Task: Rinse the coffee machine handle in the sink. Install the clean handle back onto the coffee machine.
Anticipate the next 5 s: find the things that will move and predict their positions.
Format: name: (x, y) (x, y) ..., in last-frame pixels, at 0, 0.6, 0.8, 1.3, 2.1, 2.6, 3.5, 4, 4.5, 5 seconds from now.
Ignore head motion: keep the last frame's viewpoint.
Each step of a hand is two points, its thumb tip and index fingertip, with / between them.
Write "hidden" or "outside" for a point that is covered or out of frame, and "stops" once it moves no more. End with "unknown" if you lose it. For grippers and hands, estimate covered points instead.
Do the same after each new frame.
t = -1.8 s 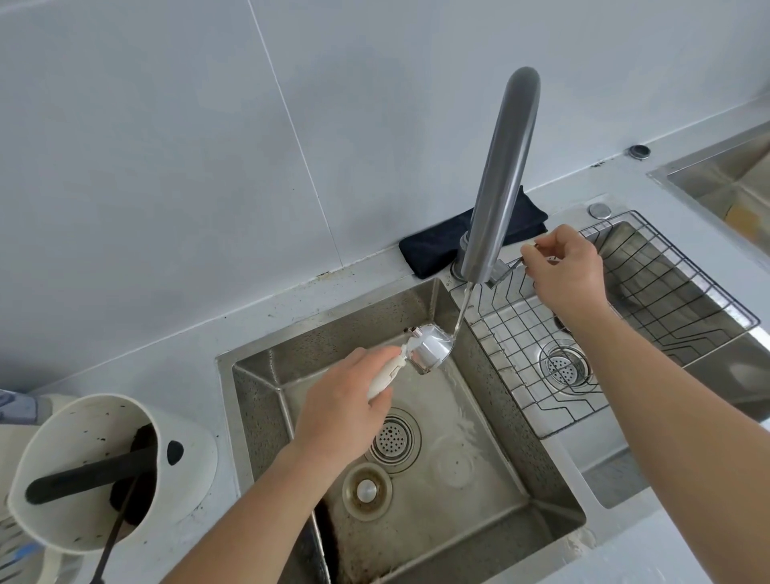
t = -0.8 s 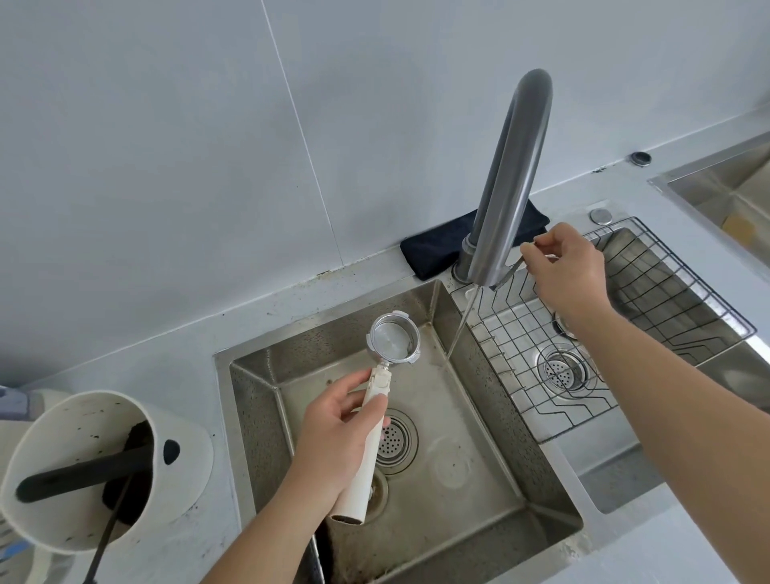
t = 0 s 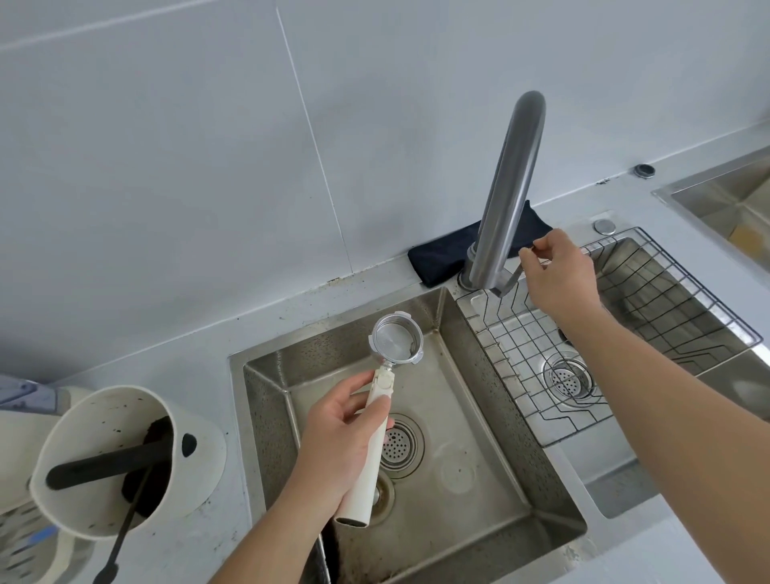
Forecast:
cream-handled portafilter: (378, 406) (375, 434) (382, 447) (375, 491) outside outside outside outside outside outside
left hand: (388, 402)/(384, 373) (387, 423)/(384, 393) (395, 430)/(390, 400) (388, 458)/(383, 429) outside/(183, 543) outside outside outside outside outside
right hand: (528, 246)/(535, 247) (488, 409)/(480, 410) (437, 486)/(426, 502) outside/(363, 553) outside outside outside outside outside outside

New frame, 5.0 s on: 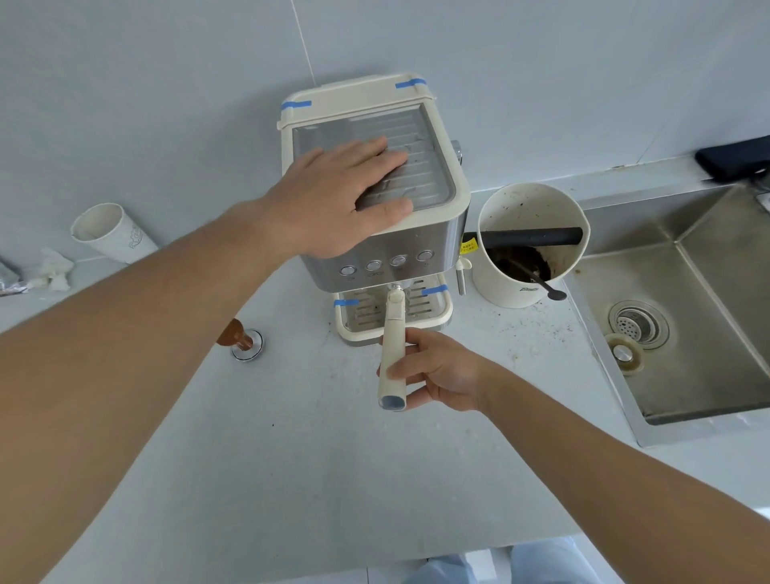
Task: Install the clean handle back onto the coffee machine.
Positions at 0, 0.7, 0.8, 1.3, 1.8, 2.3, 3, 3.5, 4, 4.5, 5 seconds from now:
cream-handled portafilter: (395, 328) (366, 314) (360, 314) (334, 312) (320, 306) (301, 290) (330, 310) (361, 316) (374, 316) (387, 317) (386, 318)
left hand: (405, 202)/(401, 153) (407, 201)/(403, 149) (407, 201)/(403, 149) (408, 199)/(404, 149) (406, 199)/(402, 149) (410, 197)/(404, 148) (408, 196)/(402, 147) (408, 197)/(403, 147) (405, 202)/(402, 152) (400, 204)/(399, 155) (391, 195)/(385, 172)
right hand: (386, 376)/(378, 345) (339, 355)/(343, 320) (333, 355)/(336, 320) (305, 338)/(318, 311) (287, 326)/(309, 303) (271, 297)/(294, 288) (298, 336)/(314, 305) (336, 355)/(340, 314) (345, 357)/(353, 326) (363, 364)/(365, 332) (392, 341)/(384, 332)

